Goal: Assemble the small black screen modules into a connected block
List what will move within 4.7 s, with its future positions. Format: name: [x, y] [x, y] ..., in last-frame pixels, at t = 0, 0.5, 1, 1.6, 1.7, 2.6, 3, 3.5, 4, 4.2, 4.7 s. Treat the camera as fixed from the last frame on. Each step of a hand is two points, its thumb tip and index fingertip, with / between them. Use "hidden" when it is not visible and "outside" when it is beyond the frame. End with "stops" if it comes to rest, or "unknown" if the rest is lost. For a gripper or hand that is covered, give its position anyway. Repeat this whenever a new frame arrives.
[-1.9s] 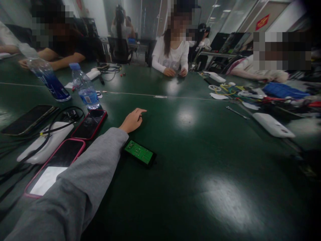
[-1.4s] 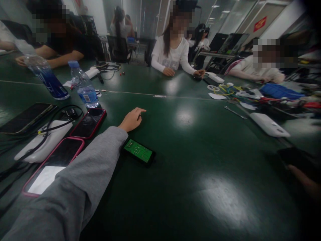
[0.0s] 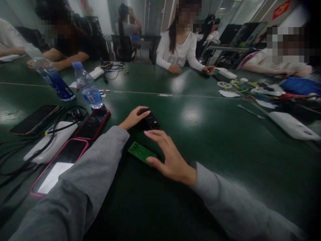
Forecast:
black module casing: [140, 161] [149, 159] [178, 134] [172, 122] [171, 122] [175, 118] [175, 119] [177, 118] [172, 121] [168, 120] [162, 118]
green circuit board with screen: [141, 153] [151, 153] [181, 129] [175, 117] [174, 118] hidden hidden hidden hidden hidden hidden
left hand: [149, 112]/[149, 109] [148, 112]/[150, 110] [146, 108]/[150, 110] [145, 107]/[149, 111] [144, 107]/[148, 111] [144, 107]/[148, 111] [144, 107]/[148, 111] [144, 106]/[147, 107] [152, 132]/[143, 106] [152, 134]/[148, 106] [153, 129]/[151, 105]
right hand: [149, 156]/[147, 132] [155, 163]/[149, 146] [179, 135]/[181, 125] [176, 126]/[176, 117] [174, 127]/[174, 117] [180, 120]/[182, 115] [181, 120]/[182, 116] [181, 120]/[184, 112] [170, 130]/[175, 113] [166, 130]/[171, 112] [159, 128]/[162, 111]

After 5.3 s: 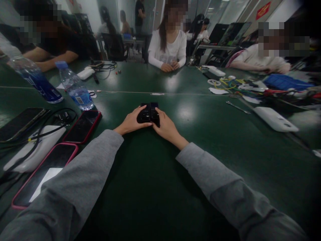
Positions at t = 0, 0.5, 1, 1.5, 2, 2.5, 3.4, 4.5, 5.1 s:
black module casing: [144, 115] [142, 113] [136, 109] [137, 113] [138, 113] [141, 113] [145, 117] [146, 111] [132, 116]
black module casing: [155, 114] [157, 113] [164, 111] [171, 108] stops
left hand: [150, 124]/[147, 106] [148, 123]/[144, 107] [135, 116]/[133, 104] [130, 119]/[134, 107] [134, 120]/[136, 107] [137, 121]/[138, 108] [148, 129]/[153, 114] [146, 118]/[141, 95] [132, 124]/[133, 103]
right hand: [153, 123]/[155, 108] [158, 120]/[159, 108] [168, 117]/[167, 106] [172, 113]/[178, 104] [172, 113]/[177, 105] [172, 114]/[175, 104] stops

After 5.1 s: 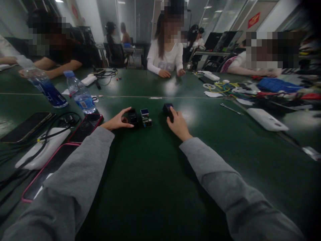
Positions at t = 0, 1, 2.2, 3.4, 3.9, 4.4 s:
black module casing: [168, 111] [159, 116] [154, 116] [156, 119] stops
green circuit board with screen: hidden [173, 113] [173, 113] [172, 111] [170, 113] [167, 114]
left hand: [131, 126]/[132, 107] [131, 126]/[132, 108] [132, 126]/[133, 106] [132, 125]/[134, 110] [131, 124]/[133, 110] [131, 119]/[132, 109]
right hand: [168, 118]/[171, 107] [157, 122]/[162, 110] [154, 119]/[153, 110] [171, 117]/[173, 107] [172, 117]/[172, 110] [169, 119]/[167, 112]

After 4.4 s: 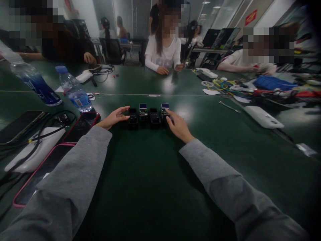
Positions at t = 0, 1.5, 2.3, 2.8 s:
green circuit board with screen: [166, 112] [169, 112] [226, 135] [300, 164]
right hand: [168, 118]/[166, 110] [168, 118]/[173, 111] unknown

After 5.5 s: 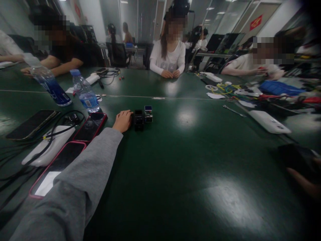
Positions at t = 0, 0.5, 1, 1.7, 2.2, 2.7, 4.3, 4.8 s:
black module casing: hidden [178, 149] [138, 139] stops

